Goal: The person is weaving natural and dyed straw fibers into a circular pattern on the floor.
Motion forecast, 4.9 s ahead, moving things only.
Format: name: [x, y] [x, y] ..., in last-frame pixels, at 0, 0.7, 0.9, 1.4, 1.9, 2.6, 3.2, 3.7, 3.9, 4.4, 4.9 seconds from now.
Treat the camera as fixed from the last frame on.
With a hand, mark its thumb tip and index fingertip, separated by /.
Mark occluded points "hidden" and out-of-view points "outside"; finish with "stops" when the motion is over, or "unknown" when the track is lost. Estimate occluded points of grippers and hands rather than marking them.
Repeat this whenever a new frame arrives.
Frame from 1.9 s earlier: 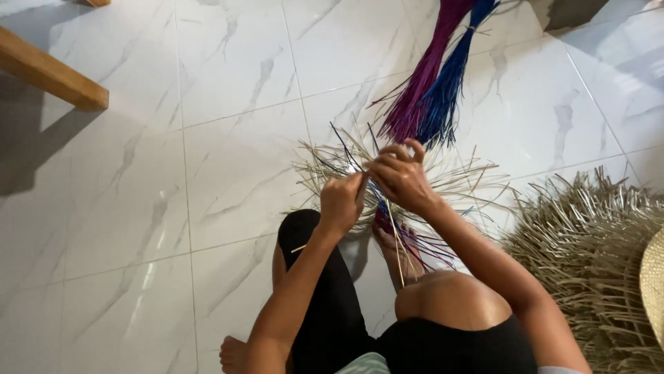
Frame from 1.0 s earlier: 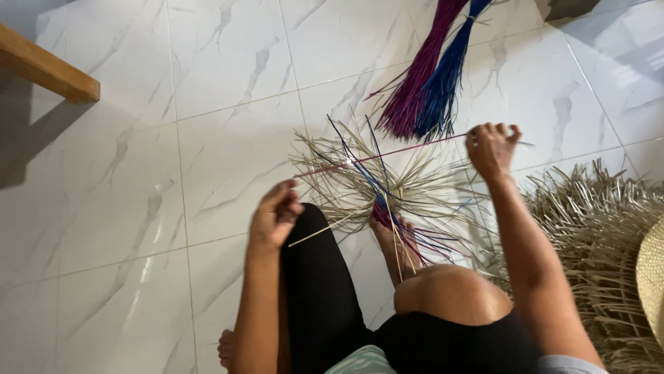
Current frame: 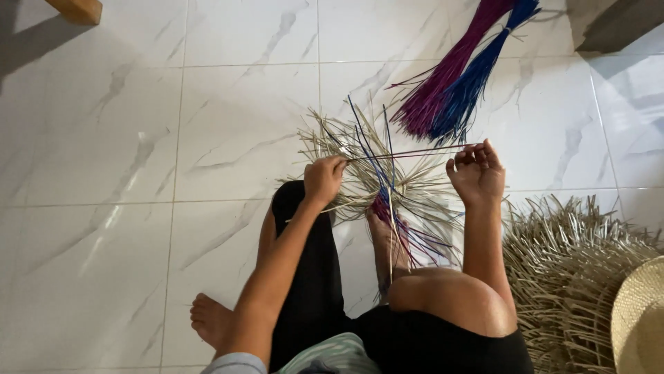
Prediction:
single purple straw strand: [409, 153] [389, 189] [391, 190] [392, 192] [393, 193] [391, 193] [393, 197] [394, 199] [395, 198] hidden hidden
left hand: [345, 163]/[346, 160] [383, 189]/[376, 189] [391, 194]/[383, 194] [390, 195]/[383, 197] [390, 197]/[381, 197] [398, 198]/[381, 202] [396, 196]/[383, 201] [394, 194]/[385, 198] [395, 197]/[383, 200] [395, 196]/[386, 199] [395, 195]/[388, 196]
right hand: [490, 143]/[484, 146] [394, 189]/[398, 188] [395, 191]/[399, 190] [397, 196]/[403, 197] [397, 198]/[403, 198] [394, 193]/[398, 191] [395, 190]/[402, 191] [394, 205]/[396, 206] [398, 204]/[398, 204] [401, 191]/[400, 191] [401, 208]/[404, 205]

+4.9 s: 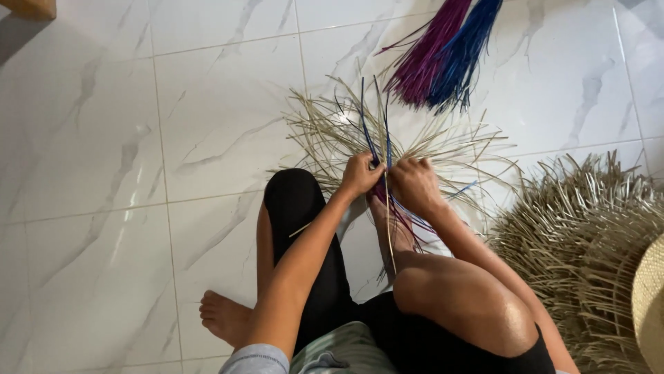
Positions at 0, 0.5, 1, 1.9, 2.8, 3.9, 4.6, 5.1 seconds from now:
circular straw weaving: [384, 175] [383, 174] [379, 173] [382, 175] [384, 171] [367, 175] [363, 176] [368, 172]
left hand: [384, 167]/[377, 168] [385, 166]/[374, 171] [381, 162]/[369, 170] [383, 165]/[376, 166] [381, 152]/[380, 156] [363, 171]/[363, 170] [361, 174]/[362, 172] [365, 170]/[368, 167]
right hand: [392, 180]/[395, 177] [379, 197]/[385, 196] [377, 177]/[377, 177] [390, 180]/[389, 172] [390, 167]/[391, 179] [375, 160]/[378, 158] [367, 171]/[374, 168] [364, 162]/[371, 155]

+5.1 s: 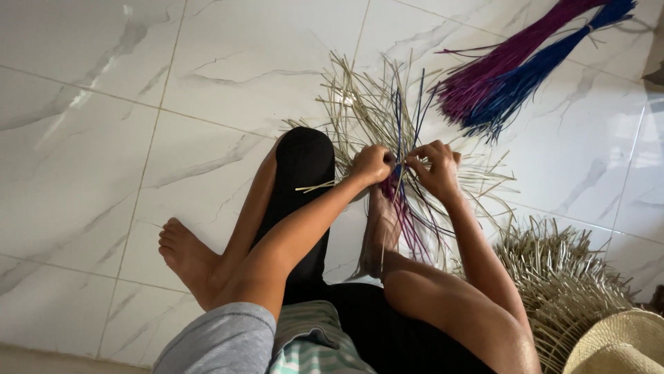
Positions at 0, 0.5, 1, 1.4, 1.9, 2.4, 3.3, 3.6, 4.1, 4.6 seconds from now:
left hand: [391, 166]/[393, 165] [399, 166]/[399, 164] [399, 164]/[400, 163] [402, 165]/[402, 162] [404, 166]/[404, 163] stops
right hand: [404, 159]/[412, 155] [404, 163]/[413, 160] [406, 169]/[406, 172] [408, 160]/[412, 160] [410, 164]/[409, 162] [411, 173]/[411, 170] [413, 174]/[418, 170] [414, 167]/[419, 171] [414, 177]/[417, 181] [438, 145]/[428, 141]

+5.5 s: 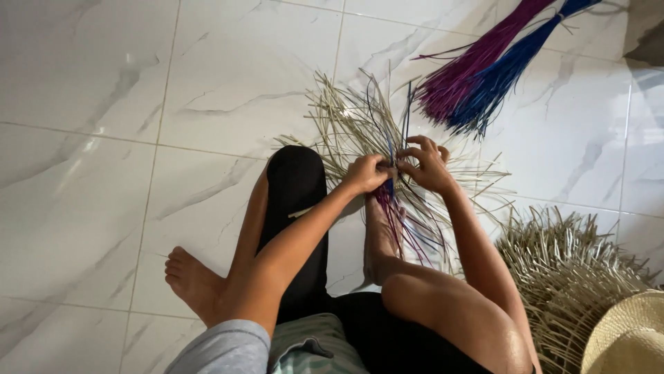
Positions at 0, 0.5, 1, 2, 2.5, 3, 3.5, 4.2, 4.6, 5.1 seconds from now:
single purple straw strand: hidden hidden hidden hidden hidden hidden hidden hidden [448, 113] [417, 157]
left hand: [392, 173]/[387, 170] [381, 173]/[377, 171] [380, 172]/[376, 171] [382, 170]/[378, 168] [393, 176]/[394, 173] [396, 162]/[383, 181] [394, 152]/[377, 172] [376, 138]/[368, 154] [379, 139]/[371, 159] [416, 154]/[412, 155]
right hand: [397, 166]/[399, 157] [390, 172]/[395, 165] [388, 175]/[398, 173] [392, 164]/[395, 166] [405, 136]/[407, 148] [436, 130]/[440, 132] [440, 121]/[443, 114] [431, 122]/[435, 106] [450, 118]/[449, 112] [416, 158]/[426, 159]

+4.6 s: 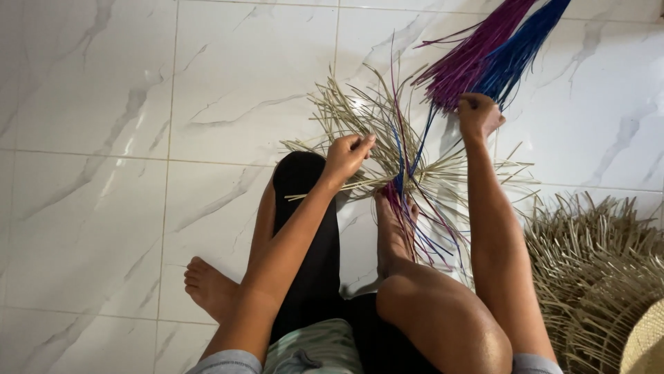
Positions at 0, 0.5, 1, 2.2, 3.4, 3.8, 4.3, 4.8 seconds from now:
single purple straw strand: [462, 99] [419, 152] [379, 162] hidden [416, 134] [494, 119] [417, 141] [408, 151]
left hand: [376, 137]/[371, 158] [416, 149]/[414, 150] [378, 169]/[376, 168] [180, 65]/[167, 38] [390, 149]/[391, 152] [282, 111]/[287, 112] [413, 143]/[411, 142] [411, 152]/[408, 153]
right hand: [464, 104]/[463, 98] [419, 153]/[429, 153] [382, 168]/[384, 165] [559, 111]/[553, 118] [448, 124]/[448, 123] [555, 121]/[552, 133] [423, 137]/[423, 136] [420, 137]/[420, 144]

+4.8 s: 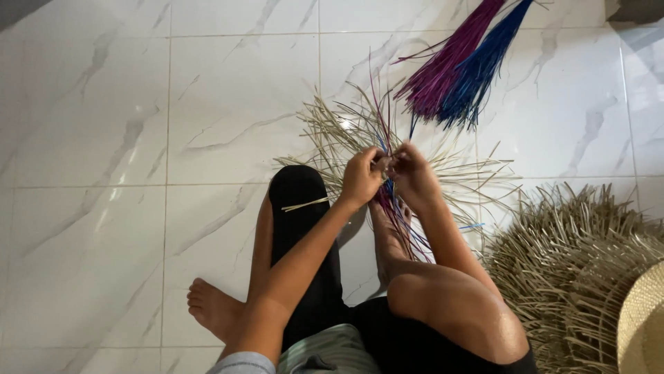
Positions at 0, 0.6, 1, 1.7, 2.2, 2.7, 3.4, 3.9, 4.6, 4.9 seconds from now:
single purple straw strand: [387, 159] [383, 144] [394, 172] [397, 175] [397, 175] [399, 180] stops
left hand: [391, 159]/[388, 161] [308, 139]/[310, 138] [378, 166]/[377, 162] [397, 177]/[391, 176] [399, 178]/[391, 177] [397, 179]/[389, 177] [395, 177]/[383, 177] stops
right hand: [397, 145]/[397, 151] [457, 156]/[461, 160] [402, 177]/[405, 175] [401, 178]/[406, 175] [400, 173]/[406, 170] [398, 188]/[398, 189] [399, 193]/[399, 189] [404, 170]/[401, 174] [391, 200]/[397, 200] [386, 202]/[394, 203]

